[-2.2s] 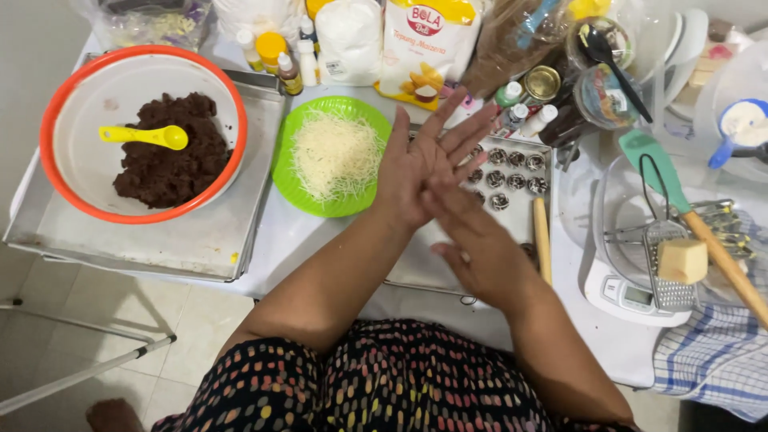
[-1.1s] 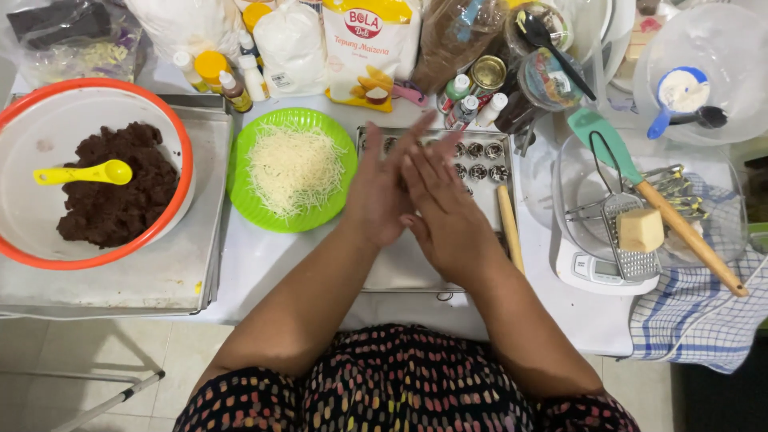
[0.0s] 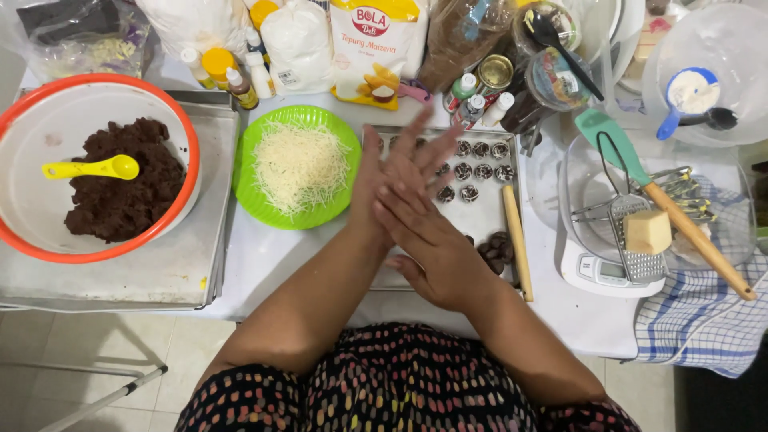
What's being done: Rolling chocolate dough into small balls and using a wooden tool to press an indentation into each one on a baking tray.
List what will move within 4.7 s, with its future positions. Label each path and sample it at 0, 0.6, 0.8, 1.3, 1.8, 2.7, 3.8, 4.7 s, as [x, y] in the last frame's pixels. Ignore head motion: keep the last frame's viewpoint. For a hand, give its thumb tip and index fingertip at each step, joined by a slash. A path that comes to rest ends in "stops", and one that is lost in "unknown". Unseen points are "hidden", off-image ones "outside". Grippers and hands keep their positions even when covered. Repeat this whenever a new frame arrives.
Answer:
small chocolate dough ball: hidden [410, 184] hidden hidden hidden hidden [392, 237] [392, 237]
left hand: [367, 127]/[428, 109] [373, 127]/[436, 112] [354, 118]/[410, 100] [382, 127]/[444, 117] [382, 123]/[443, 114] [370, 128]/[431, 110] [332, 112]/[380, 87] [357, 120]/[403, 105]
right hand: [383, 261]/[371, 207] [406, 215]/[412, 163] [383, 264]/[367, 216] [383, 256]/[371, 203] [386, 230]/[388, 172] [392, 218]/[395, 166] [385, 248]/[389, 238] [461, 211]/[457, 196]

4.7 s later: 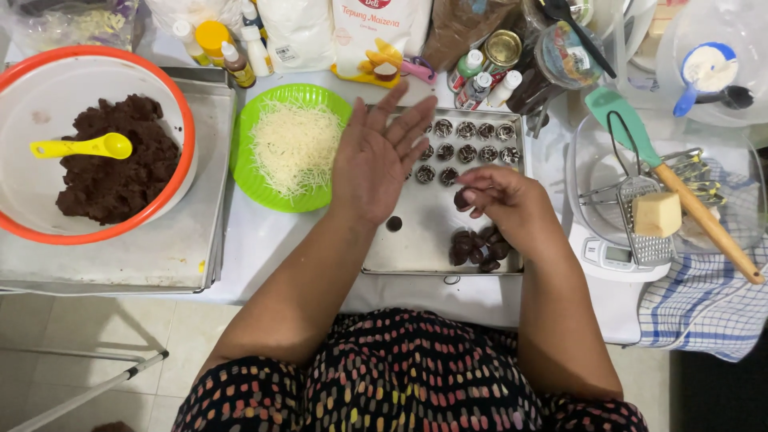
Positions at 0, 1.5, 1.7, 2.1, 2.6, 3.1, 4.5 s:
small chocolate dough ball: [462, 199] [418, 185] hidden hidden hidden hidden hidden
left hand: [358, 101]/[406, 85] [399, 117]/[462, 109] [383, 112]/[448, 99] [368, 101]/[435, 82] [393, 113]/[464, 101] [379, 105]/[449, 88] [355, 89]/[418, 64]
right hand: [465, 196]/[461, 181] [427, 188]/[421, 157] [409, 201]/[403, 183] [386, 249]/[368, 202] [383, 236]/[379, 196] [411, 206]/[413, 151] [404, 220]/[388, 169]

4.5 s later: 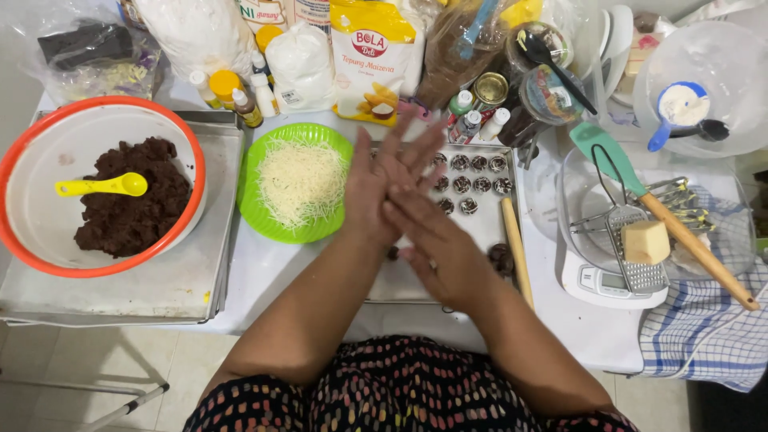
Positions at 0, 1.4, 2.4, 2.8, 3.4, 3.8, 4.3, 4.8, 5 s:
left hand: [354, 132]/[411, 108] [388, 144]/[445, 130] [353, 128]/[409, 102] [345, 130]/[400, 104] [393, 147]/[451, 138] [391, 144]/[450, 137] [366, 135]/[427, 117] [355, 133]/[407, 109] [349, 134]/[414, 107]
right hand: [399, 252]/[384, 204] [397, 232]/[400, 178] [408, 242]/[400, 196] [406, 237]/[401, 190] [384, 245]/[379, 198] [383, 248]/[377, 201] [407, 224]/[414, 175] [399, 242]/[395, 193] [443, 220]/[438, 173]

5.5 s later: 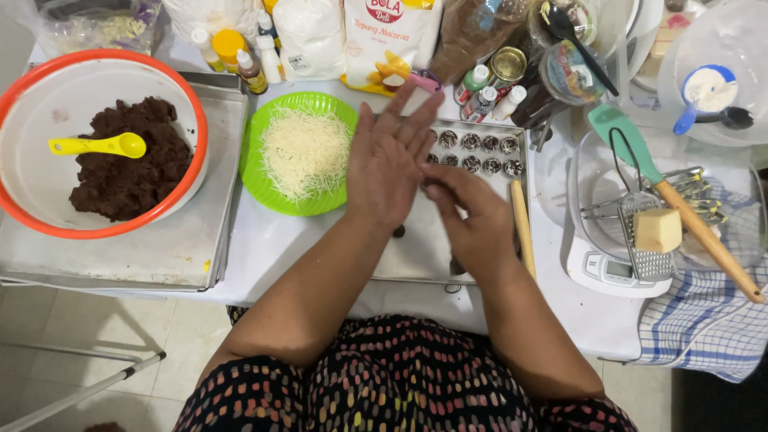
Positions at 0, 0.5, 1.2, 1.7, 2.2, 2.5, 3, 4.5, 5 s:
small chocolate dough ball: [426, 185] [415, 219] stops
small chocolate dough ball: hidden hidden [478, 252] [475, 241] [519, 165] hidden hidden [408, 176] hidden
left hand: [359, 104]/[411, 78] [336, 95]/[381, 68] [356, 84]/[403, 61] [353, 87]/[397, 65] [375, 95]/[419, 78] [393, 109]/[450, 93] [343, 104]/[404, 72] [348, 101]/[411, 72] [374, 107]/[430, 86]
right hand: [430, 189]/[427, 171] [419, 233]/[409, 219] [482, 268]/[455, 251] [477, 248]/[467, 242] [524, 169]/[527, 152] [421, 193]/[415, 152] [399, 239]/[388, 191] [414, 219]/[409, 172] [402, 238]/[387, 192]

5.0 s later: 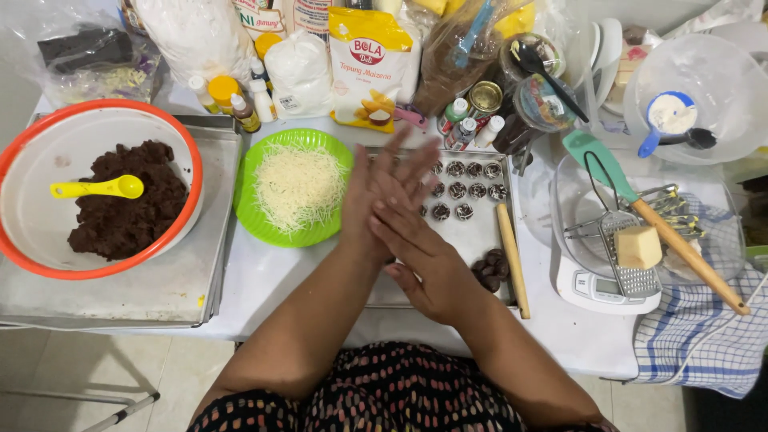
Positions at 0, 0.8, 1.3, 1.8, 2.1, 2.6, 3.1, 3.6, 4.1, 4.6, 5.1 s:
small chocolate dough ball: hidden hidden hidden hidden hidden hidden [396, 203] [378, 211] [381, 210] [385, 209] [388, 208]
left hand: [355, 145]/[407, 124] [351, 145]/[405, 123] [377, 153]/[432, 141] [369, 156]/[426, 141] [381, 153]/[436, 141] [371, 153]/[430, 140] [334, 145]/[396, 117] [326, 143]/[382, 112] [371, 153]/[425, 138] [365, 149]/[429, 133] [346, 143]/[405, 117]
right hand: [384, 267]/[369, 224] [382, 271]/[367, 226] [374, 262]/[368, 213] [390, 238]/[392, 187] [374, 267]/[367, 218] [393, 238]/[396, 187] [401, 239]/[400, 193] [392, 266]/[380, 223] [372, 271]/[363, 223] [394, 235]/[397, 186] [394, 244]/[389, 197]

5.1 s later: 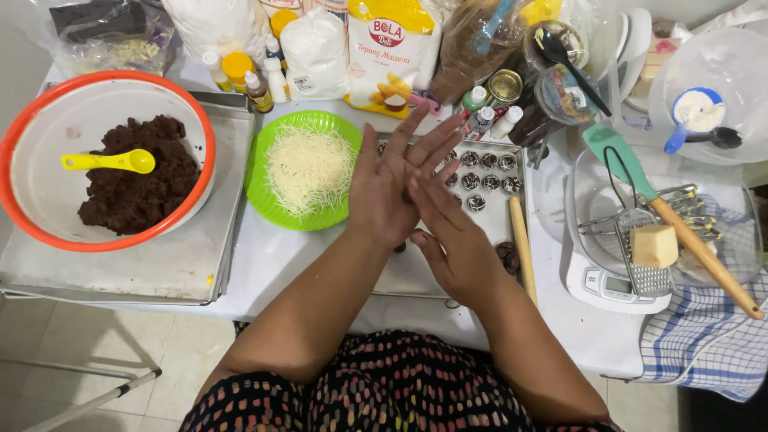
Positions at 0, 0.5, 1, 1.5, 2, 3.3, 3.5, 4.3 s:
small chocolate dough ball: [408, 194] [416, 204] [461, 203] [436, 238] [434, 240] [434, 240] hidden hidden
small chocolate dough ball: hidden hidden hidden hidden hidden [461, 216] [432, 228] [416, 214]
left hand: [363, 127]/[425, 103] [368, 136]/[431, 108] [339, 121]/[393, 94] [334, 123]/[385, 96] [336, 121]/[385, 93] [395, 138]/[436, 126] [424, 151]/[463, 141] [404, 146]/[457, 135]
right hand: [409, 232]/[407, 184] [409, 213]/[412, 184] [462, 209]/[456, 188] [441, 246]/[431, 226] [505, 215]/[498, 209] [450, 232]/[453, 196] [424, 228]/[425, 208] [421, 219]/[416, 203]

